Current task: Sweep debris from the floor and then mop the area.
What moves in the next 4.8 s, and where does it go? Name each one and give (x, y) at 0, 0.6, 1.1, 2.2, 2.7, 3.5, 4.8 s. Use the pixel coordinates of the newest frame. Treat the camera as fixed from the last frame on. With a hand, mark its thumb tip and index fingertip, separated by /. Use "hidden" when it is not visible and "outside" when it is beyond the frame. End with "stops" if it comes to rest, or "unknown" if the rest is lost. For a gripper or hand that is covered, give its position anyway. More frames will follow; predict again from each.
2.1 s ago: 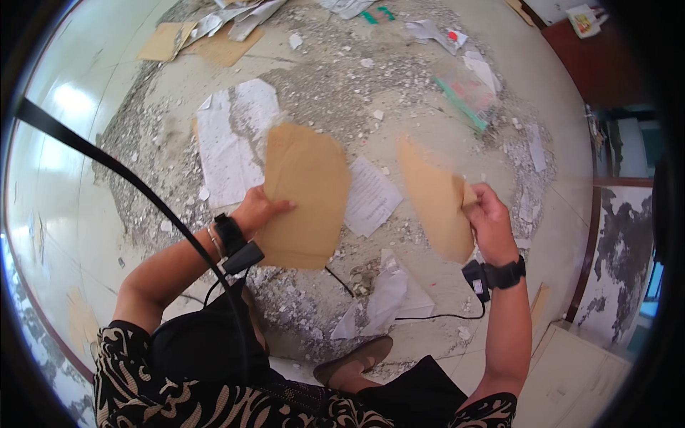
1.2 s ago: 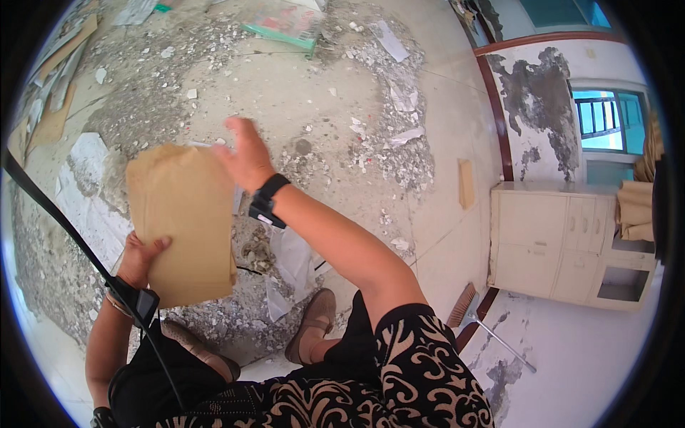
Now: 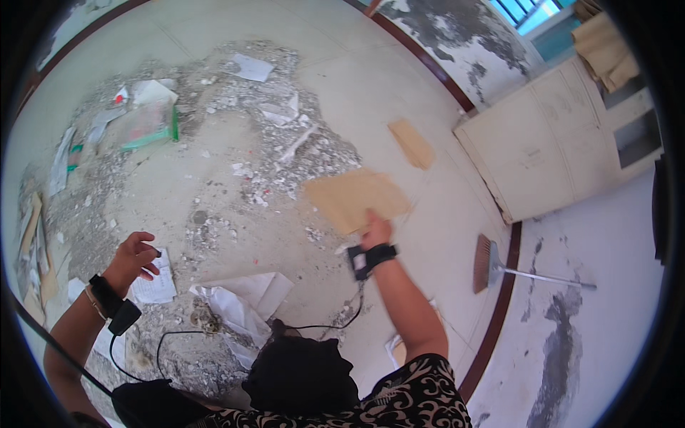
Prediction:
stack of brown envelopes: (355, 199) (414, 149) stops
left hand: (154, 253)/(152, 241) (191, 303)/(189, 282) (151, 329)/(148, 299) unknown
right hand: (369, 211)/(373, 208) (282, 188)/(281, 187) (183, 159)/(184, 158) (530, 180)/(524, 190) (564, 362)/(563, 367) (563, 395)/(560, 396) (586, 285)/(585, 281)

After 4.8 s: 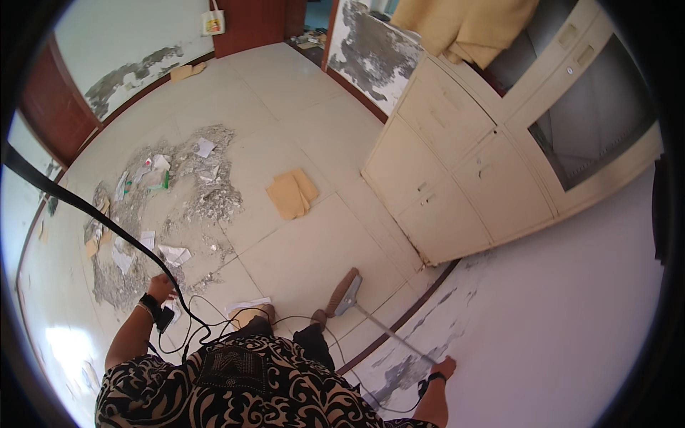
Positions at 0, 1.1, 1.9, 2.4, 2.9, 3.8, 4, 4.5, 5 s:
broom with gray handle: (349, 296) (279, 235) (229, 201) (217, 206) (220, 237) (211, 267) (168, 250) (227, 196) (211, 172)
pile of rubble and paper scraps: (158, 209) (158, 209) (147, 182) (144, 176) (145, 178) (139, 215) (136, 215) (132, 196) (141, 157)
crumpled white paper: (174, 255) (174, 255) (174, 255) (174, 255) (174, 255) (174, 255) (154, 244) (140, 243) (140, 243)
left hand: (174, 283)/(175, 282) (201, 319)/(204, 319) (192, 341)/(195, 342) (207, 292)/(208, 295) (225, 318)/(226, 318) (255, 356)/(256, 354) (254, 365)/(256, 365) (219, 336)/(221, 336) (172, 244)/(173, 246)
right hand: (440, 363)/(446, 358) (379, 303)/(390, 300) (275, 196)/(280, 196) (293, 173)/(298, 170) (276, 189)/(280, 187) (258, 226)/(265, 221) (212, 230)/(215, 227) (275, 178)/(279, 174) (246, 141)/(250, 141)

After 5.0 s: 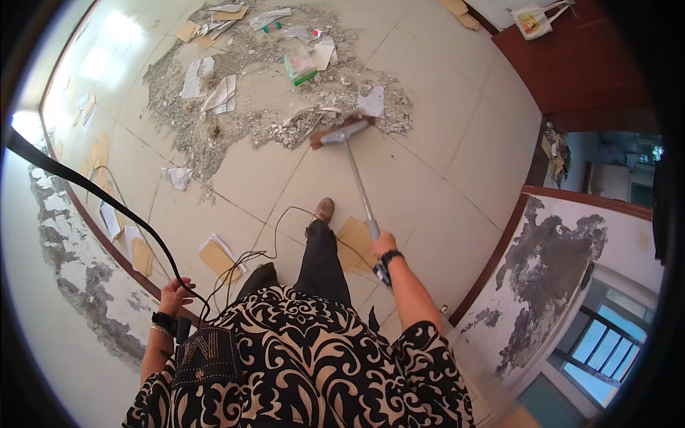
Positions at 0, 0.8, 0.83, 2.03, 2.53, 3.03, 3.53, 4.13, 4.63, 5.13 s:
broom with gray handle: (344, 134) (302, 119) (300, 116) (434, 127) (398, 54) (428, 76) (407, 37) (370, 63) (311, 15) (309, 40)
pile of rubble and paper scraps: (268, 86) (263, 63) (263, 62) (334, 30) (345, 23) (270, 47) (270, 47) (270, 47) (248, 43) (243, 58)
clear plastic bag with green strip: (300, 67) (300, 67) (300, 67) (300, 67) (300, 67) (300, 67) (300, 67) (300, 67) (263, 42) (245, 44)
white paper sheet: (371, 101) (371, 101) (371, 101) (371, 101) (318, 83) (295, 58) (295, 58) (295, 58) (269, 48) hidden
left hand: (187, 287)/(188, 282) (181, 237)/(185, 234) (179, 235)/(182, 232) (289, 157)/(288, 157) (317, 187)/(315, 188) (335, 147)/(332, 148) (316, 172)/(315, 173) (305, 180)/(303, 181) (247, 134)/(248, 137) (252, 126)/(254, 129)
right hand: (373, 241)/(375, 245) (359, 229)/(363, 229) (353, 220)/(357, 220) (469, 231)/(471, 234) (449, 135)/(447, 135) (477, 173)/(477, 175) (448, 120)/(451, 123) (448, 147)/(450, 148) (389, 68)/(392, 70) (427, 90)/(431, 92)

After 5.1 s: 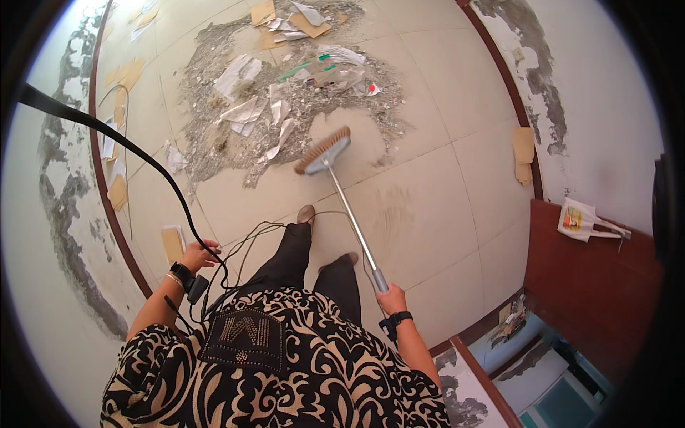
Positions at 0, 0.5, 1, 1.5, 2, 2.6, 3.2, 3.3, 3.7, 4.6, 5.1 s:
broom with gray handle: (325, 156) (314, 121) (396, 171) (408, 118) (400, 106) (413, 71) (339, 23) (349, 31) (388, 72) (447, 75) (403, 34)
pile of rubble and paper scraps: (280, 91) (280, 91) (280, 91) (330, 81) (281, 75) (281, 75) (304, 27) (262, 80) stops
left hand: (213, 249)/(215, 247) (226, 289)/(227, 286) (272, 269)/(273, 265) (271, 291)/(271, 287) (286, 275)/(286, 272) (310, 151)/(310, 152) (298, 169)/(297, 170) (313, 171)/(312, 172) (352, 188)/(348, 188) (365, 179)/(362, 179) (376, 185)/(371, 185)
right hand: (380, 290)/(385, 289) (375, 239)/(376, 242) (439, 296)/(441, 296) (437, 215)/(440, 219) (450, 224)/(453, 229) (471, 160)/(474, 161) (450, 97)/(453, 98) (466, 108)/(469, 109) (480, 136)/(482, 137) (524, 156)/(527, 158) (483, 99)/(486, 100)

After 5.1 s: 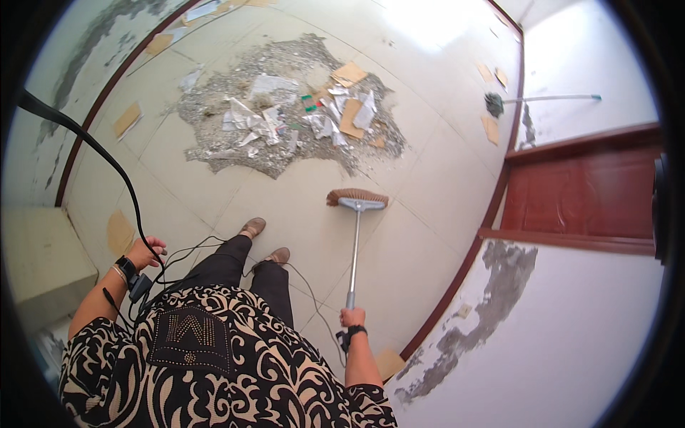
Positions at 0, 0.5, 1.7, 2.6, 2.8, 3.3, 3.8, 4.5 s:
broom with gray handle: (359, 202) (283, 144) (121, 152) (175, 113) (150, 103) (100, 117) (148, 95) (116, 61)
pile of rubble and paper scraps: (291, 109) (291, 109) (144, 122) (185, 86) (260, 96) (260, 96) (233, 83) (156, 48)
left hand: (159, 251)/(162, 248) (141, 286)/(143, 283) (102, 297)/(103, 293) (81, 231)/(85, 231) (79, 222)/(83, 222) (62, 197)/(64, 197) (65, 176)/(68, 177) (62, 166)/(64, 167)
right hand: (343, 310)/(344, 314) (311, 274)/(314, 277) (155, 234)/(156, 235) (200, 187)/(206, 189) (167, 177)/(170, 180) (125, 125)/(134, 119) (147, 125)/(160, 119) (131, 77)/(140, 73)

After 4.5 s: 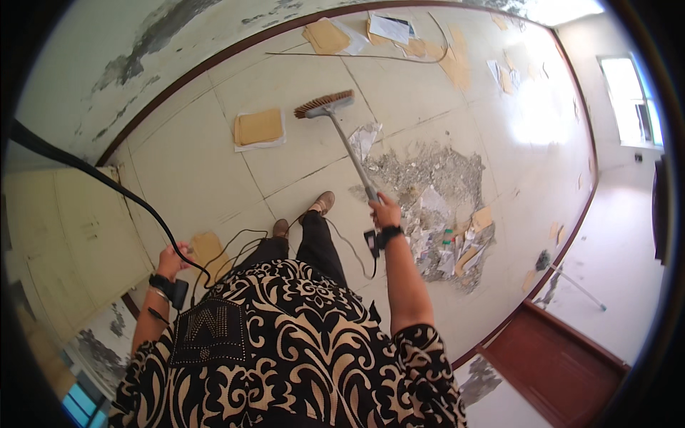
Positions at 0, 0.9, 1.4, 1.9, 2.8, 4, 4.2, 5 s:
broom with gray handle: (326, 107) (405, 209) (402, 227) (373, 131) (456, 148) (472, 96) (461, 50) (487, 135)
pile of rubble and paper scraps: (433, 212) (448, 230) (446, 243) (442, 223) (442, 223) (442, 223) (442, 223) (505, 181)
left hand: (184, 249)/(187, 246) (204, 237)/(206, 233) (197, 242)/(200, 238) (219, 210)/(221, 208) (317, 101)/(316, 102) (363, 26)/(361, 30) (363, 19)/(362, 23) (420, 20)/(419, 23)
right hand: (373, 205)/(379, 196) (412, 310)/(421, 300) (404, 317)/(412, 310) (407, 235)/(409, 230) (457, 256)/(458, 254) (471, 171)/(473, 175) (473, 123)/(472, 127) (484, 198)/(480, 203)

